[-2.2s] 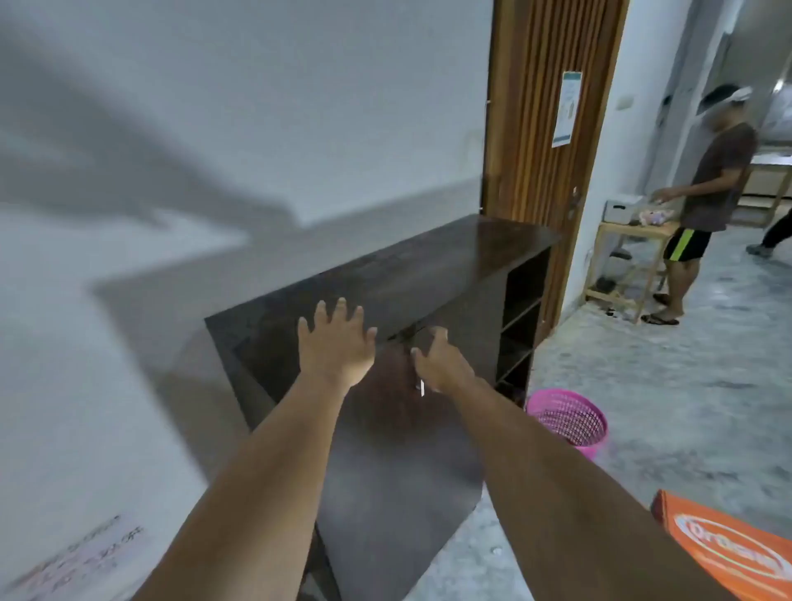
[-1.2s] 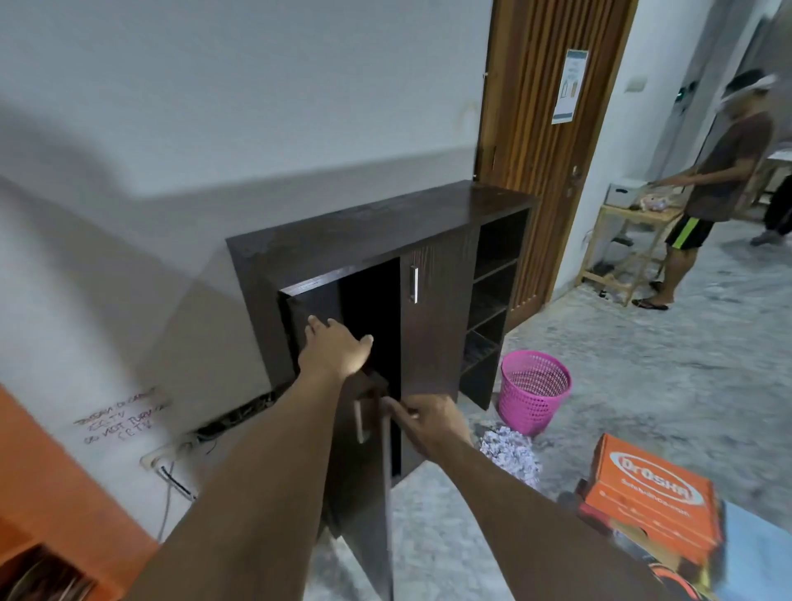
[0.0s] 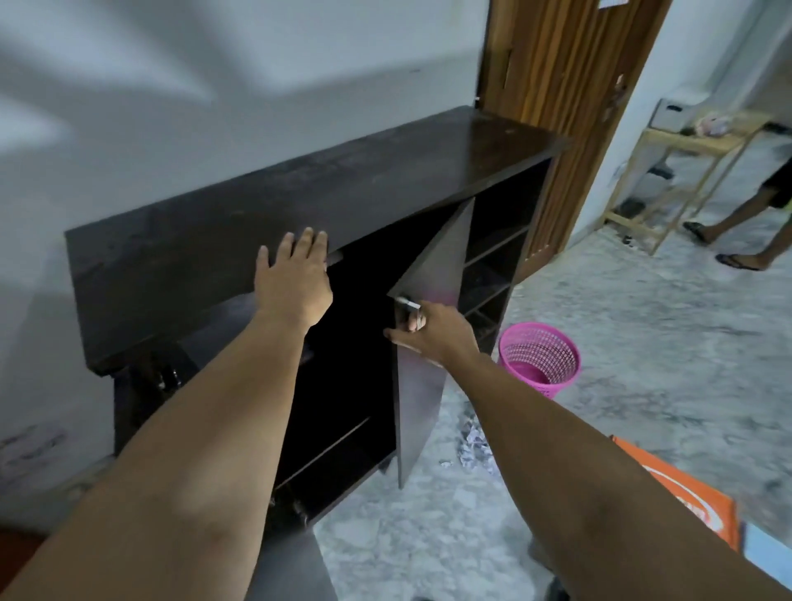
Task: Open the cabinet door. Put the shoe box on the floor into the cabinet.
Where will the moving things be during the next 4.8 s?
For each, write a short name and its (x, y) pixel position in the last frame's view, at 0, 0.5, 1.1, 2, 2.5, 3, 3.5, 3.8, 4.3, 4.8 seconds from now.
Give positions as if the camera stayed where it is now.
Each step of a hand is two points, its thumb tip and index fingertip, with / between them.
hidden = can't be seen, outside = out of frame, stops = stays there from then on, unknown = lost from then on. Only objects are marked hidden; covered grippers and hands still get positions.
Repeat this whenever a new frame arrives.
dark cabinet door: (428, 341) (517, 341) (515, 343) (478, 428) stops
black Foamies shoe box: hidden outside outside outside outside (375, 477) (325, 454) (332, 467) stops
tan shoe box with diamond logo: hidden hidden hidden hidden hidden hidden hidden hidden outside (587, 596)
left hand: (319, 267)/(318, 229) (388, 276)/(374, 227) (479, 356)/(474, 316) outside/(627, 592) (553, 589)/(542, 566) (354, 509)/(341, 507) unknown
right hand: (387, 332)/(415, 331) (559, 326)/(603, 306) (567, 364)/(642, 353) outside outside (415, 480)/(423, 472) (347, 438)/(352, 425) (403, 466)/(404, 468) (631, 596)/(633, 596) outside

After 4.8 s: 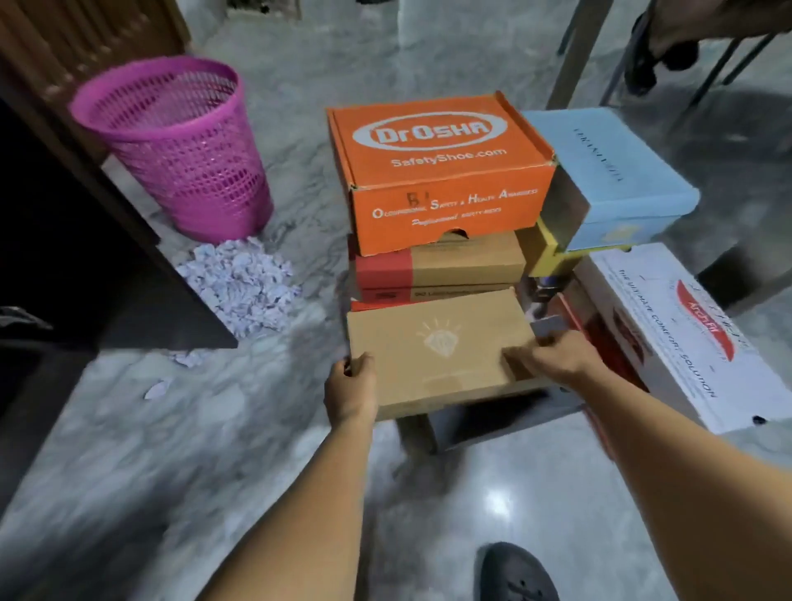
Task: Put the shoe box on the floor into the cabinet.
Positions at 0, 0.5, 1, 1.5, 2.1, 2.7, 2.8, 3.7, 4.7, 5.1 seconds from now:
tan shoe box with diamond logo: (442, 351) outside outside outside stops
dark gray Onitsuka Tiger shoe box: (507, 415) (507, 415) (507, 415) (507, 415) (491, 386) (400, 408) (320, 421) outside hidden hidden
white Skechers shoe box: (681, 335) (681, 335) (681, 335) (681, 335) (681, 335) (681, 335) (681, 335) (681, 335) (681, 335) (661, 335)
left hand: (366, 354)/(363, 362) outside outside outside (427, 386)/(405, 389) (313, 424)/(318, 431) (210, 455)/(213, 459) unknown
right hand: (512, 352)/(527, 352) (15, 439)/(19, 394) outside outside (527, 359)/(555, 354) (450, 403)/(481, 386) (373, 432)/(393, 397) outside (560, 266)/(557, 273) (694, 344)/(733, 356)

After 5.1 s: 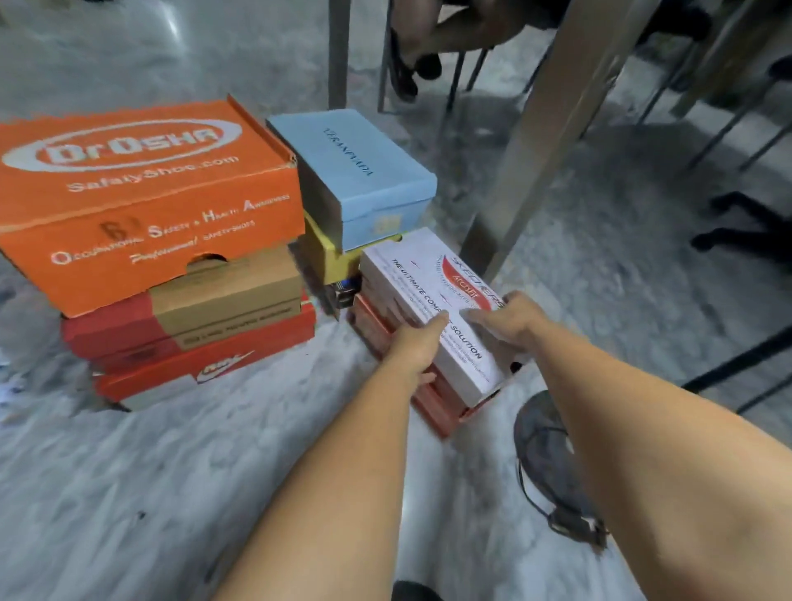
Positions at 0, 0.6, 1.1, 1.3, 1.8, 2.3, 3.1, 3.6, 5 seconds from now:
white Skechers shoe box: (443, 310) outside hidden hidden hidden hidden hidden hidden hidden
red GoWalk 4 shoe box: (402, 366) (402, 366) (402, 366) (402, 366) (402, 366) (402, 366) (408, 383) outside hidden
left hand: (446, 313)/(435, 325) outside unknown
right hand: (458, 313)/(492, 313) outside/(26, 582) outside unknown

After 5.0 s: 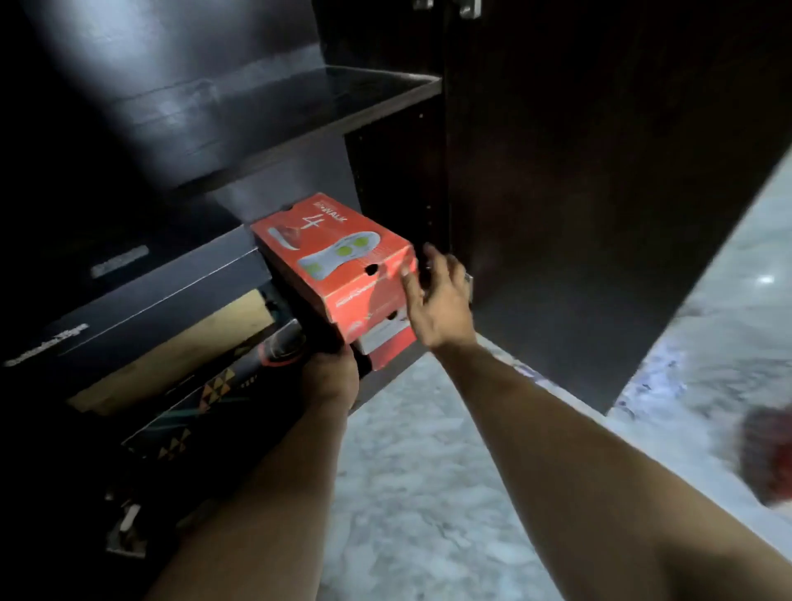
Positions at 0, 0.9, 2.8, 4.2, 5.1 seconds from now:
left hand: (347, 332)/(353, 363) outside outside outside unknown
right hand: (405, 270)/(426, 247) outside outside outside outside

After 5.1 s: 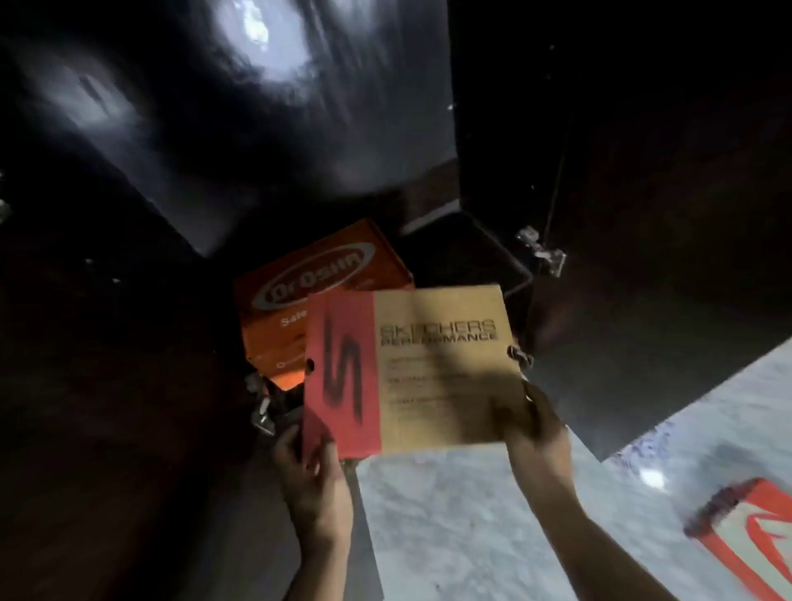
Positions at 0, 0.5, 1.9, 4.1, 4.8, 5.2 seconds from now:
tan and red Skechers shoe box: (408, 369) (308, 258) hidden hidden hidden hidden
red Nike shoe box: (752, 533) hidden outside hidden hidden hidden
left hand: (334, 436)/(318, 432) (252, 303)/(230, 319) (724, 562)/(703, 543) outside outside outside
right hand: (496, 408)/(506, 383) (359, 248)/(387, 222) outside outside outside outside

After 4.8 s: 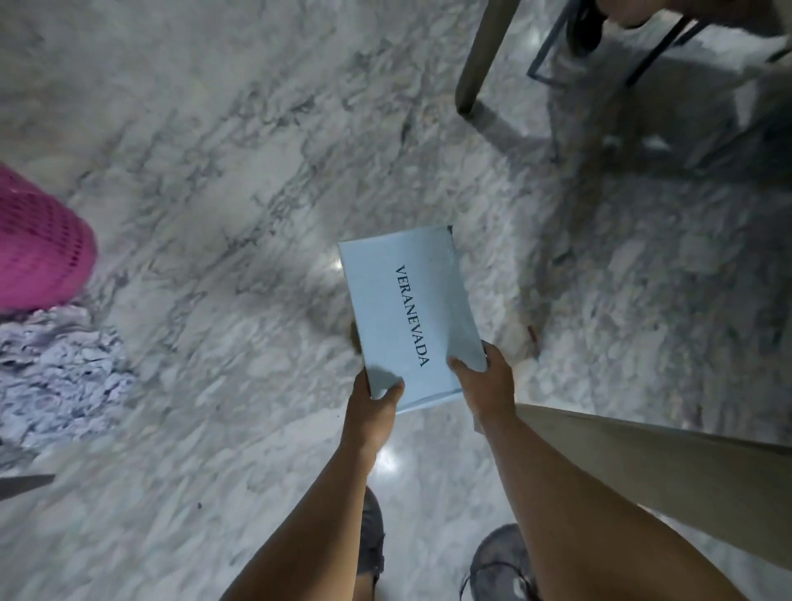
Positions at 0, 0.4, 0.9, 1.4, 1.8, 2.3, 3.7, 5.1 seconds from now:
light blue Veranevada shoe box: (411, 317) (192, 537) hidden hidden hidden hidden hidden hidden
yellow Lace Lynelle shoe box: (371, 324) (371, 324) (371, 324) (371, 324) (371, 324) (371, 324) (319, 384) hidden
left hand: (402, 381)/(385, 369) outside unknown
right hand: (449, 363)/(466, 347) (266, 578)/(278, 517) unknown

